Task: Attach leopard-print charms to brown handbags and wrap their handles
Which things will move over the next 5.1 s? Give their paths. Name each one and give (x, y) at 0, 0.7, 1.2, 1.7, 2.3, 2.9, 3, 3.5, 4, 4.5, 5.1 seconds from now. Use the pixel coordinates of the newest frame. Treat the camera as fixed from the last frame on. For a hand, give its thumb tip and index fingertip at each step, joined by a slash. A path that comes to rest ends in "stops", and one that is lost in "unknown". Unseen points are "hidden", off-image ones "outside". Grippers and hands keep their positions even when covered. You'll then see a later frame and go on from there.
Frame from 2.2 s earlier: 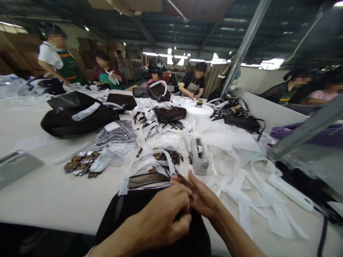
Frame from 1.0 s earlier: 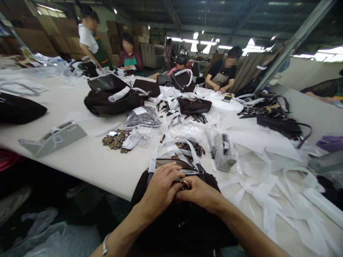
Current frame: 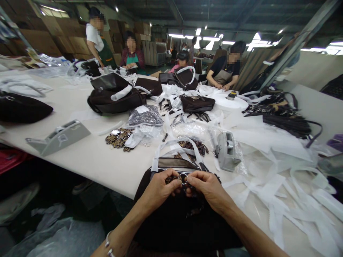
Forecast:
leopard-print charm with ring and braided strap: (181, 184) (191, 189) (184, 191) (189, 194) (220, 195) (220, 193) (220, 193) (220, 196) (220, 198) (218, 193) (218, 193)
dark brown handbag with white-wrapped handles: (182, 216) (182, 216) (182, 216) (182, 216) (184, 212) (185, 207) stops
left hand: (182, 181)/(181, 182) (190, 201)/(190, 190) (180, 177)/(179, 183) (189, 182)/(184, 187) (190, 172)/(191, 172) (207, 168)/(203, 171) (208, 169)/(204, 171) (208, 175)/(204, 174) (205, 178)/(206, 176) stops
right hand: (187, 177)/(187, 182) (191, 175)/(190, 180) (187, 181)/(189, 186) (192, 185)/(192, 188) (214, 176)/(217, 183) (217, 174)/(219, 179) (216, 174)/(218, 179) (213, 174)/(215, 179) stops

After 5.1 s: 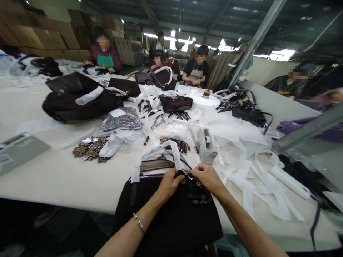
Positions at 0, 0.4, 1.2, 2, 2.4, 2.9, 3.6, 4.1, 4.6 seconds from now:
leopard-print charm with ring and braided strap: (200, 188) (200, 188) (182, 199) (176, 193) (173, 193) (176, 196) (177, 192) (179, 196) (179, 197)
left hand: (185, 176)/(187, 174) (186, 177)/(188, 176) (187, 182)/(187, 190) (181, 181)/(183, 189) (178, 182)/(180, 185) (181, 184)/(180, 187) (180, 182)/(178, 184) (180, 184)/(183, 188) (182, 186)/(181, 189)
right hand: (193, 171)/(195, 175) (188, 176)/(193, 178) (189, 202)/(182, 192) (212, 165)/(209, 159) (192, 185)/(189, 189) (189, 184)/(186, 187) (184, 198)/(184, 203) (186, 205)/(186, 210) (193, 183)/(191, 188)

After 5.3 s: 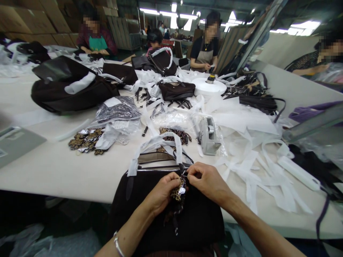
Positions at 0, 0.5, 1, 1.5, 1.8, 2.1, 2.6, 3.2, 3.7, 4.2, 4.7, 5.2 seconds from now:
leopard-print charm with ring and braided strap: (179, 191) (180, 187) (180, 187) (182, 189) (182, 190) (182, 190) (178, 188) (177, 189) (177, 189) (181, 182) stops
dark brown handbag with white-wrapped handles: (166, 213) (166, 213) (166, 213) (166, 213) (166, 213) (166, 213) (166, 213) (166, 213) (166, 213) (167, 206) stops
left hand: (183, 180)/(179, 183) (183, 179)/(178, 174) (183, 176)/(182, 175) (182, 175)/(184, 179) (181, 173)/(183, 176) (185, 180)/(182, 174) (183, 179)/(183, 177) (183, 179)/(182, 178) (180, 176)/(179, 179) (178, 171)/(180, 173) (176, 160)/(175, 165) (178, 168)/(182, 169)
right hand: (192, 176)/(191, 180) (189, 171)/(188, 176) (188, 169)/(187, 174) (187, 172)/(186, 177) (186, 174)/(181, 171) (186, 172)/(183, 174) (188, 177)/(185, 179) (189, 176)/(186, 181) (186, 176)/(183, 180) (191, 171)/(184, 165) (191, 169)/(189, 171) (189, 172)/(186, 170)

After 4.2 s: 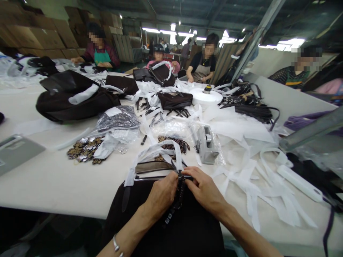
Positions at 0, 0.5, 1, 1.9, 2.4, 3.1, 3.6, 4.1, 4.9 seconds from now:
leopard-print charm with ring and braided strap: (178, 193) (181, 192) (179, 190) (184, 191) (180, 191) (186, 193) (190, 189) (188, 189) (195, 188)
dark brown handbag with white-wrapped handles: (163, 220) (163, 221) (164, 220) (164, 223) (165, 223) (164, 221) (164, 223) (160, 198) (157, 191)
left hand: (176, 181)/(178, 184) (173, 170)/(172, 175) (176, 178)/(180, 179) (182, 180)/(187, 179) (179, 174)/(183, 178) (183, 181)/(185, 183) (185, 179)/(187, 181) (183, 186)/(187, 185) (196, 178)/(197, 183)
right hand: (188, 181)/(182, 175) (189, 180)/(186, 182) (186, 182)/(184, 180) (192, 179)/(188, 180) (190, 184)/(184, 180) (191, 179)/(188, 179) (193, 178)/(188, 179) (195, 182)/(190, 184) (204, 182)/(200, 185)

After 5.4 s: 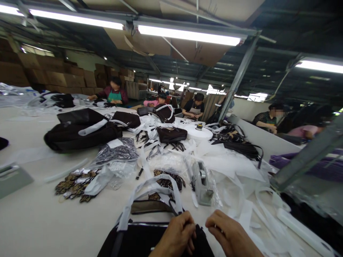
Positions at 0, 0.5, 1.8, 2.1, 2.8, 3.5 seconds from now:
leopard-print charm with ring and braided strap: (187, 236) (181, 236) (185, 232) (183, 235) (178, 239) (173, 242)
left hand: (195, 225)/(195, 232) (184, 215)/(181, 223) (184, 221)/(182, 231) (183, 220)/(183, 230) (184, 220)/(181, 229) (164, 220)/(165, 224)
right hand: (209, 226)/(208, 235) (187, 219)/(188, 217) (185, 219)/(185, 221) (183, 221)/(184, 224) (186, 221)/(184, 225) (197, 210)/(196, 212)

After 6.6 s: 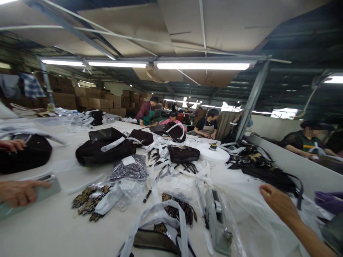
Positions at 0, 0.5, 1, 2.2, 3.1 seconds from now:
white wrapping sheet: hidden (296, 210) hidden outside outside
right hand: (261, 190)/(260, 190) (294, 171)/(284, 169) unknown

